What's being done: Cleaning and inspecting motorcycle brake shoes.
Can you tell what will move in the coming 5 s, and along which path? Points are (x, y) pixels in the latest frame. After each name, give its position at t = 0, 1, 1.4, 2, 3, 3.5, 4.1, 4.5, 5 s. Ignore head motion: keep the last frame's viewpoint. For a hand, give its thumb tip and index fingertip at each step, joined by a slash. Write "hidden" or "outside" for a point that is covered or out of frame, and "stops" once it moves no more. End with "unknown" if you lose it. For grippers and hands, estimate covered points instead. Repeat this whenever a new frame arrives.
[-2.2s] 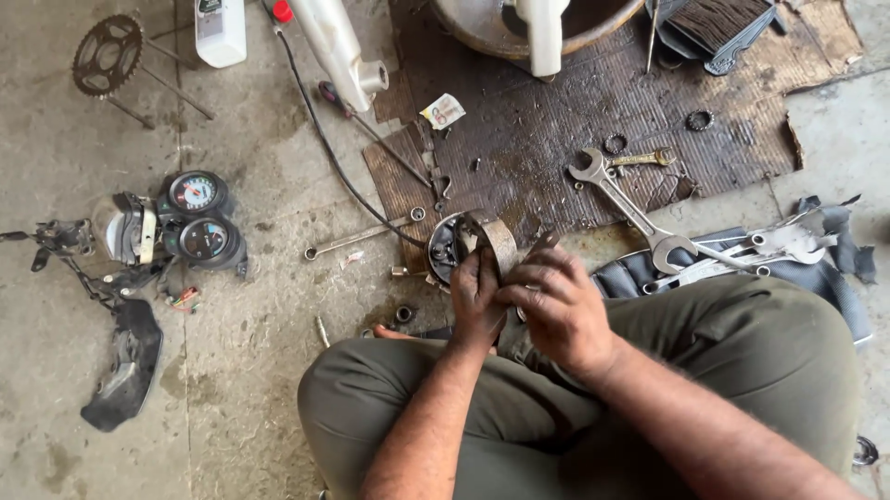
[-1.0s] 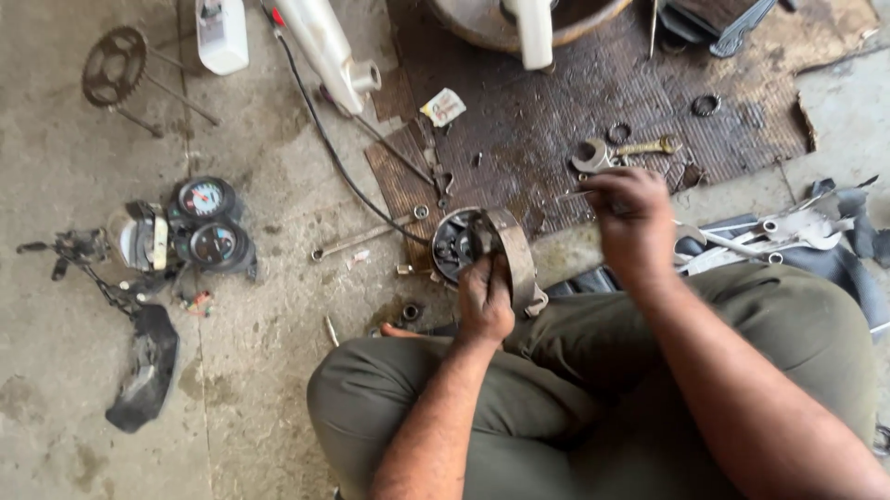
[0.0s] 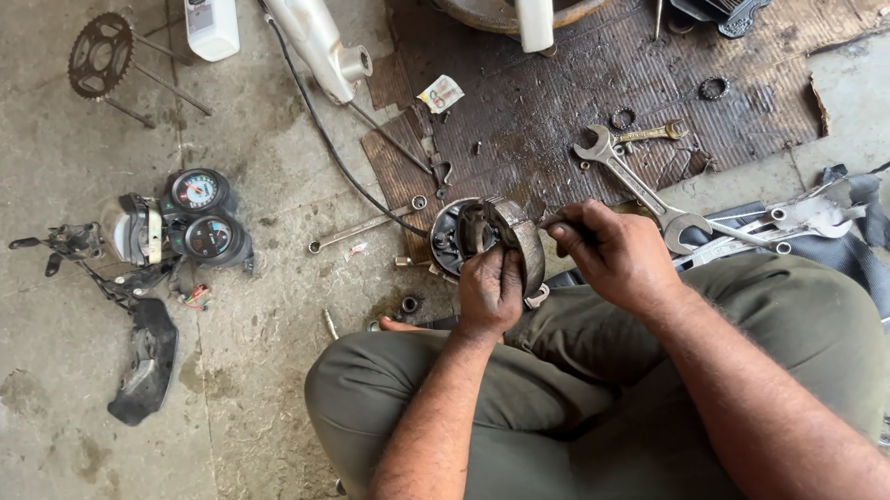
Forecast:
flat metal file: (551, 225) (539, 228) (539, 234) (543, 224) (545, 228) (547, 228) (539, 218) (538, 236) (534, 252)
left hand: (512, 250)/(520, 255) (517, 254)/(518, 265) (504, 246)/(513, 257) (522, 256)/(530, 264) (515, 246)/(528, 257) (513, 244)/(525, 261) (517, 241)/(530, 263) (511, 241)/(526, 263) (506, 232)/(526, 249)
right hand: (557, 233)/(564, 220) (546, 238)/(558, 228) (540, 238)/(544, 228) (551, 227)/(551, 217) (547, 229)/(551, 225) (550, 232)/(554, 221) (545, 221)/(549, 214) (544, 238)/(550, 227) (538, 258)/(540, 246)

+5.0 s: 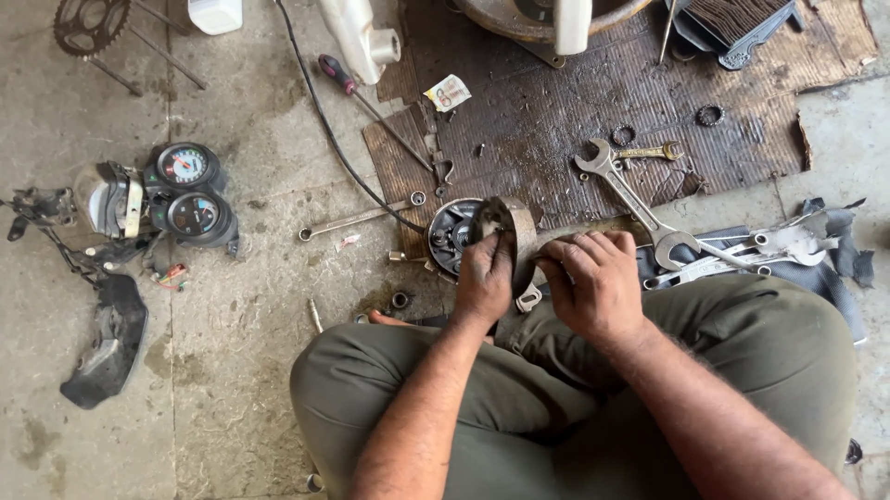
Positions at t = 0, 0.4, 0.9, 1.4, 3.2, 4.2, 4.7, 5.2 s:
round brake shoe assembly: (513, 243) (528, 244) hidden hidden (323, 261) (242, 240) (284, 270) (398, 170)
left hand: (508, 234)/(523, 254) (526, 237)/(531, 264) (651, 215)/(641, 210) (758, 273)/(754, 278) (296, 254)/(336, 241) (224, 248)/(252, 237) (271, 263)/(294, 258) (380, 161)/(412, 162)
right hand: (543, 260)/(547, 248) (562, 238)/(567, 232) outside outside (583, 291)/(579, 262) (260, 221)/(241, 247) (287, 236)/(288, 264) (791, 281)/(770, 302)

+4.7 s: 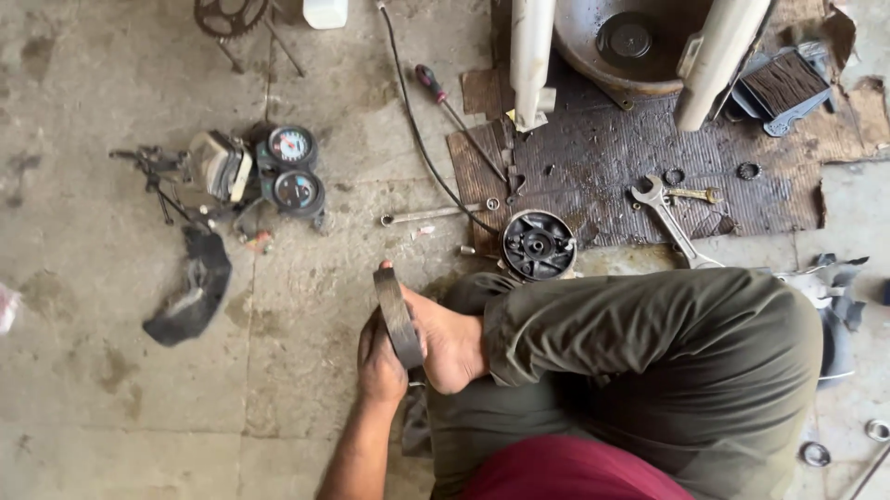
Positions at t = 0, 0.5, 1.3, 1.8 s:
round brake shoe assembly: (398, 319) (526, 241) (520, 207) (502, 205)
left hand: (388, 311)/(407, 308) (513, 231)/(539, 236) (516, 208)/(527, 193) (530, 215)/(522, 191)
right hand: (395, 284)/(402, 314) (800, 369)/(783, 385) (570, 200)/(567, 177) (567, 201)/(566, 175)

